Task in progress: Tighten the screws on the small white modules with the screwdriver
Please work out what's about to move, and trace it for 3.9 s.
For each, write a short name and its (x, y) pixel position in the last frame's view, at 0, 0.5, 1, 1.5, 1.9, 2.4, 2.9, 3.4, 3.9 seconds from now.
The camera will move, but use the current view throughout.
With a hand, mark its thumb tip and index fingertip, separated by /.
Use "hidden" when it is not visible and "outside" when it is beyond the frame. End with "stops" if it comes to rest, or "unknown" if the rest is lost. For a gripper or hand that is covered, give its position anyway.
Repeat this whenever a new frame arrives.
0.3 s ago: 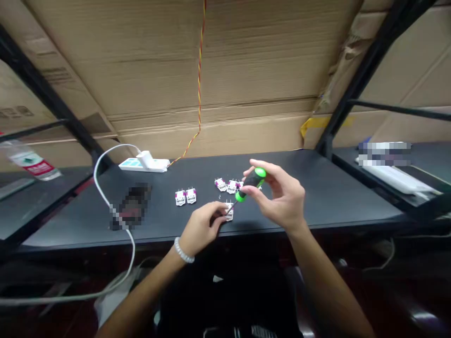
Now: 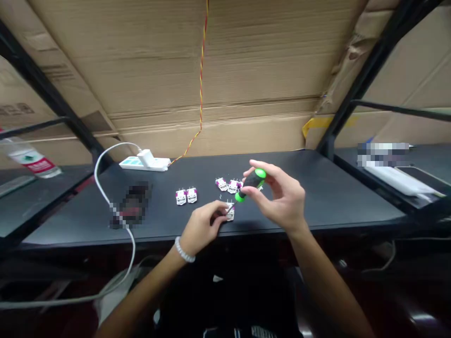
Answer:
green and black screwdriver: (248, 187) (250, 188) (249, 188) (247, 189) (239, 185) (231, 183) (232, 184) (228, 185) (228, 184)
right hand: (241, 190)/(248, 163) (242, 191)/(249, 163) (242, 191)/(249, 162) (241, 191)/(245, 162) (234, 187)/(234, 161) (226, 186)/(221, 157) (223, 188)/(221, 163) (226, 185)/(218, 162) (230, 184)/(217, 156)

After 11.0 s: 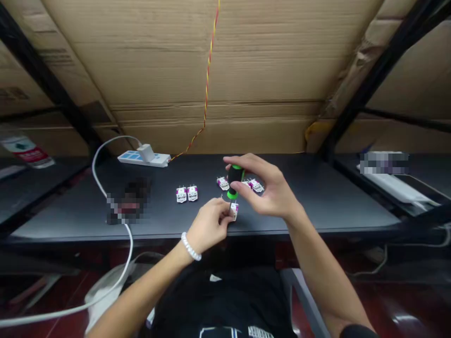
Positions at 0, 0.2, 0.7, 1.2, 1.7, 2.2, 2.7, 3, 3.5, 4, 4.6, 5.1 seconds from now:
green and black screwdriver: (234, 183) (234, 183) (235, 185) (234, 183) (235, 184) (234, 185) (234, 183) (234, 183) (237, 183) (294, 176) (289, 177) (257, 183)
small white and purple module: (233, 212) (233, 211) (233, 212) (233, 212) (234, 212) (233, 212) (233, 211) (233, 212) (233, 211) (232, 210) (232, 210) (223, 213)
left hand: (228, 217)/(231, 221) (227, 217)/(230, 222) (226, 217)/(232, 220) (226, 217)/(231, 221) (225, 217)/(231, 221) (226, 217)/(231, 221) (226, 217)/(231, 221) (225, 217)/(231, 221) (226, 216)/(230, 220) (220, 199)/(226, 202) (220, 198)/(229, 200) (214, 212)/(231, 212)
right hand: (233, 185)/(221, 163) (233, 184)/(222, 163) (226, 190)/(221, 165) (227, 186)/(220, 163) (234, 184)/(220, 158) (227, 187)/(218, 166) (232, 184)/(220, 160) (229, 187)/(220, 162) (240, 180)/(229, 156) (300, 172)/(311, 146) (293, 173)/(297, 151) (261, 182)/(259, 161)

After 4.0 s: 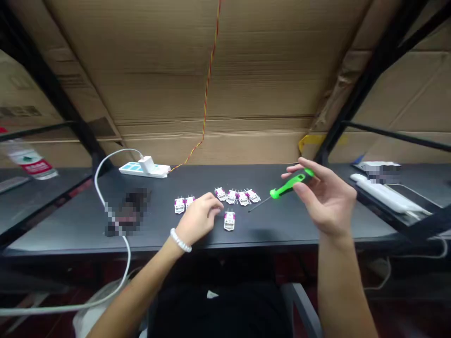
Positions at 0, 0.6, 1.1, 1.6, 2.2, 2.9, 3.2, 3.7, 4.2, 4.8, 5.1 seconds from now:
green and black screwdriver: (285, 188) (281, 189) (252, 195) (262, 191) (262, 192) stops
small white and purple module: (230, 221) (230, 221) (221, 225) stops
left hand: (218, 210)/(224, 213) (218, 209)/(227, 211) (211, 222)/(228, 223) (213, 206)/(220, 212) (210, 207)/(217, 214) (210, 206)/(214, 213) (207, 203)/(211, 210) (217, 208)/(222, 213) (226, 222)/(224, 228) (225, 226)/(223, 232) (225, 229)/(225, 234)
right hand: (291, 184)/(299, 161) (284, 185)/(287, 164) (255, 193)/(253, 174) (266, 189)/(265, 171) (265, 191)/(264, 172) (265, 192)/(264, 172) (267, 191)/(266, 172) (269, 191)/(269, 171) stops

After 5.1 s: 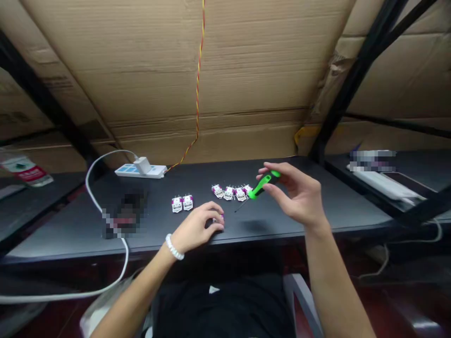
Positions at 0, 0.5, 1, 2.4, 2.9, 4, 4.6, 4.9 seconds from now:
green and black screwdriver: (259, 187) (246, 192) (242, 194) (217, 195) (222, 197) (233, 196) (227, 191) (227, 194)
left hand: (223, 225)/(223, 230) (224, 227)/(225, 230) (224, 228)/(225, 231) (223, 230)/(226, 219) stops
right hand: (262, 187)/(263, 165) (248, 193)/(250, 166) (245, 195)/(246, 168) (218, 191)/(205, 172) (215, 195)/(207, 173) (230, 197)/(231, 172) (230, 194)/(226, 169) (230, 198)/(226, 174)

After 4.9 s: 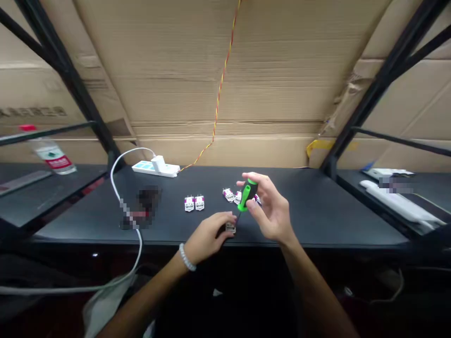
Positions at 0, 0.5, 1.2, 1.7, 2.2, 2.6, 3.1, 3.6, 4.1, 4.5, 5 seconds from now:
right hand: (247, 201)/(246, 177) (244, 202)/(244, 179) (247, 200)/(243, 180) (233, 192)/(234, 178) (237, 189)/(234, 178) (244, 189)/(234, 170) (252, 195)/(238, 179) (251, 204)/(246, 186) (232, 198)/(230, 176) (241, 194)/(230, 176) (238, 189)/(229, 176)

